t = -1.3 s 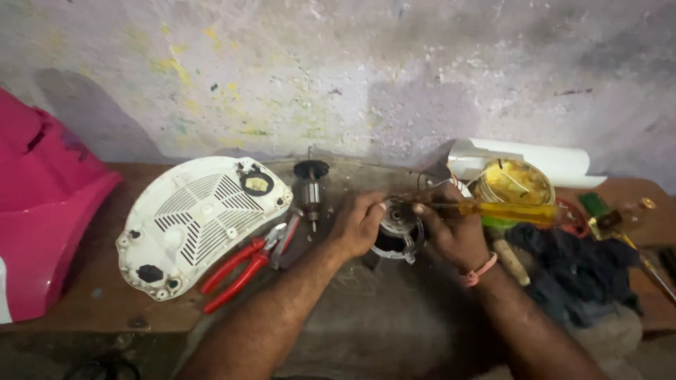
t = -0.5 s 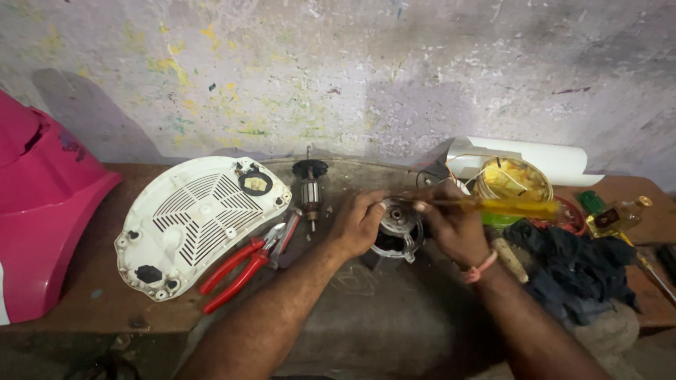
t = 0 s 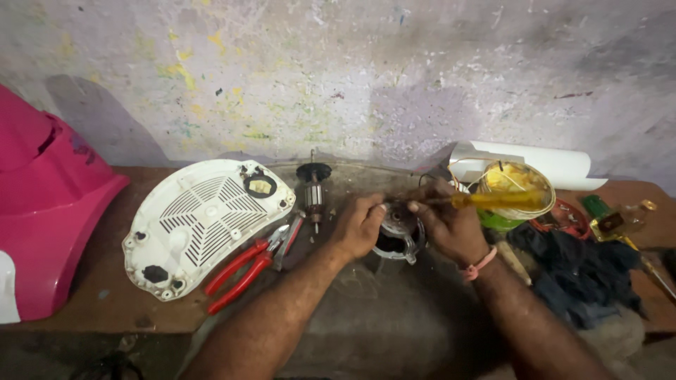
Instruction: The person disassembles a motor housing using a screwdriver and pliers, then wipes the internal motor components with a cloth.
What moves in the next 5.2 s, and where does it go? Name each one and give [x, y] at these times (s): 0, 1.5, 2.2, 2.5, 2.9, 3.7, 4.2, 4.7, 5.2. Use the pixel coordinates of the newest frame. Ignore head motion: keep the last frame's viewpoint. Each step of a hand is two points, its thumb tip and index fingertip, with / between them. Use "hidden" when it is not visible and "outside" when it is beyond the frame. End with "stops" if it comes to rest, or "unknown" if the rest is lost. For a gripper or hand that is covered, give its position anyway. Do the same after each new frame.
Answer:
yellow-handled screwdriver: [475, 201] [318, 208] [338, 228] [343, 232] [345, 223] [341, 230] [336, 225] [346, 199] [336, 199]
left hand: [383, 204]/[382, 194] [372, 208]/[369, 199] [377, 214]/[377, 211] [382, 213]/[380, 210] [382, 213]/[378, 212] [386, 211]/[382, 209] [381, 212]/[378, 209] [386, 201]/[381, 196] [382, 198]/[375, 194]
right hand: [413, 205]/[413, 199] [389, 230]/[400, 191] [388, 232]/[402, 191] [388, 231]/[403, 191] [390, 230]/[405, 190] [390, 228]/[407, 187] stops

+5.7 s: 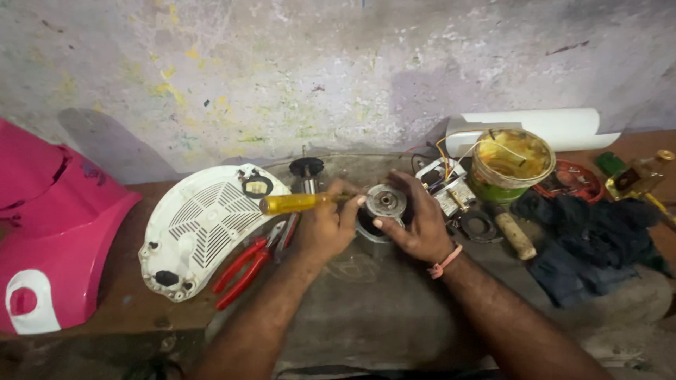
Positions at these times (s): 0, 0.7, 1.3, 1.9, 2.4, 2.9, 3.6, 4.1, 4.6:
yellow-handled screwdriver: [309, 201] [329, 211] [332, 214] [328, 206] [319, 209] [330, 193] [319, 193] [276, 196] [263, 218]
left hand: [360, 198]/[357, 195] [368, 200]/[363, 203] [365, 203]/[360, 204] [369, 198]/[361, 192] [364, 202]/[360, 200] [372, 192]/[365, 185] [367, 194]/[361, 190] [331, 181]/[327, 179] [316, 182]/[313, 175]
right hand: [377, 222]/[395, 172] [376, 222]/[393, 172] [377, 220]/[393, 173] [377, 221]/[395, 172] [376, 223]/[395, 173] [378, 223]/[395, 173] [377, 222]/[399, 169] [371, 222]/[397, 160] [370, 244]/[442, 164]

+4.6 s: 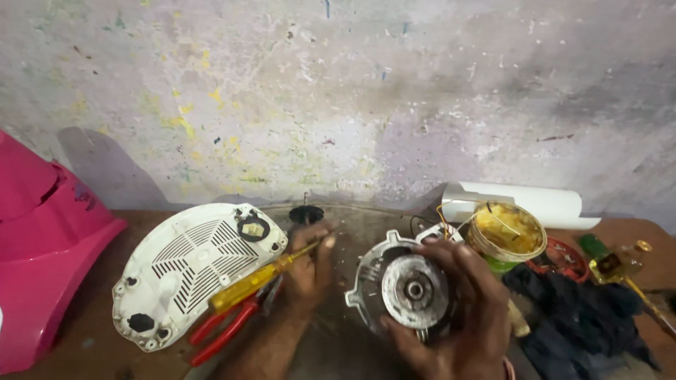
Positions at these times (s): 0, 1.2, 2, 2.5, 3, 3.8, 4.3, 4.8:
yellow-handled screwdriver: [269, 271] [324, 188] [293, 264] [333, 317] [327, 305] [327, 297] [327, 292] [320, 294]
round metal motor housing: [406, 289] [387, 267] [374, 278] stops
left hand: [328, 239]/[325, 233] [334, 220]/[341, 231] [344, 263]/[345, 255] [357, 284]/[358, 274] [359, 278]/[361, 270] [358, 274]/[357, 268] stops
right hand: [390, 318]/[468, 248] [379, 288]/[398, 241] [360, 298]/[393, 252] [363, 291]/[388, 250] stops

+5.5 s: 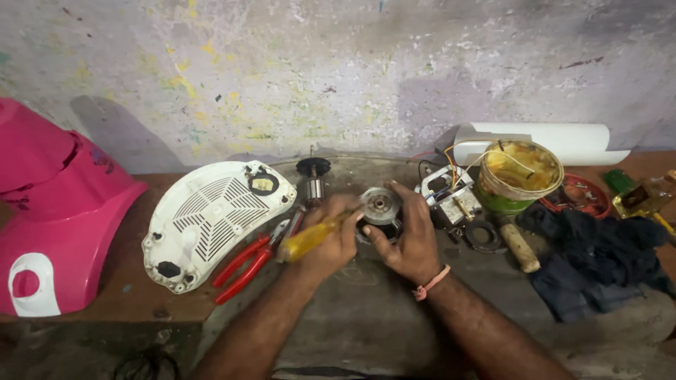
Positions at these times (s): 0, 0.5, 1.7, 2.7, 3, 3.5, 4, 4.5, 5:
yellow-handled screwdriver: [319, 231] [325, 206] [319, 208] [321, 215] [329, 207] [318, 215] [329, 208] [336, 192] [342, 206]
left hand: [356, 211]/[358, 204] [361, 200]/[361, 194] [362, 197]/[363, 189] [358, 204]/[360, 200] [367, 199]/[366, 195] [362, 203]/[361, 199] [364, 200]/[363, 198] [369, 193]/[368, 190] [377, 195]/[375, 192]

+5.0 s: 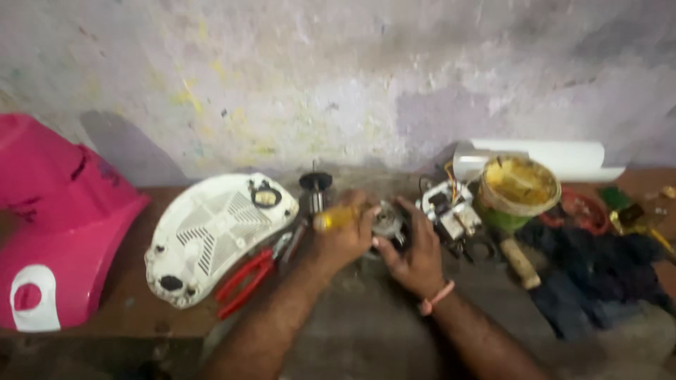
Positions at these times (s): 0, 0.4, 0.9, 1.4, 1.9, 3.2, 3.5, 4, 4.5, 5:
yellow-handled screwdriver: [342, 216] [351, 138] [351, 143] [359, 164] [365, 170] [359, 187] [361, 188] [361, 188] [364, 174] [367, 169]
round metal motor housing: [388, 227] [379, 222] [400, 228] [407, 223] [417, 212] [384, 214] [384, 217] [386, 216] [385, 210] [382, 204]
left hand: [376, 207]/[375, 203] [348, 178]/[344, 175] [342, 188]/[339, 173] [342, 213]/[353, 189] [354, 196]/[360, 172] [371, 201]/[367, 196] [381, 213]/[357, 196] [381, 217]/[356, 197] [396, 240]/[369, 170] [399, 235]/[364, 167]
right hand: [372, 237]/[399, 197] [370, 238]/[401, 197] [391, 259]/[450, 216] [403, 246]/[447, 195] [466, 181]/[444, 177] [391, 245]/[395, 234] [395, 237]/[403, 228] [406, 224]/[412, 224] [401, 232]/[402, 220] [664, 189]/outside

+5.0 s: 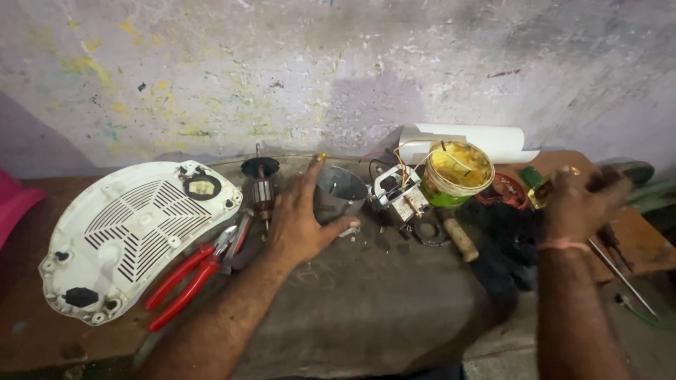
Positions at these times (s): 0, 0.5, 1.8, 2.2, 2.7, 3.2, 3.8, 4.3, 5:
yellow-handled screwdriver: [320, 158] [313, 157] [305, 158] [306, 157] [310, 156] [313, 157] [311, 157] [312, 157] [319, 159]
small glass oil bottle with gold cap: [547, 188] [551, 183] [354, 188] [357, 186] [360, 187] [446, 149] [365, 192] [364, 192] [607, 147]
left hand: [356, 224]/[318, 156] [356, 224]/[308, 155] [353, 222]/[304, 155] [353, 221]/[306, 155] [354, 220]/[306, 155] [355, 222]/[307, 155] [353, 222]/[307, 157] [353, 222]/[306, 157] [355, 226]/[312, 157]
right hand: [565, 168]/[603, 166] [552, 176]/[573, 167] [380, 189]/[352, 166] [379, 186]/[356, 168] [375, 193]/[355, 168] [448, 155]/[464, 119] [380, 203]/[356, 175] [369, 209]/[355, 176] [573, 151]/[580, 146]

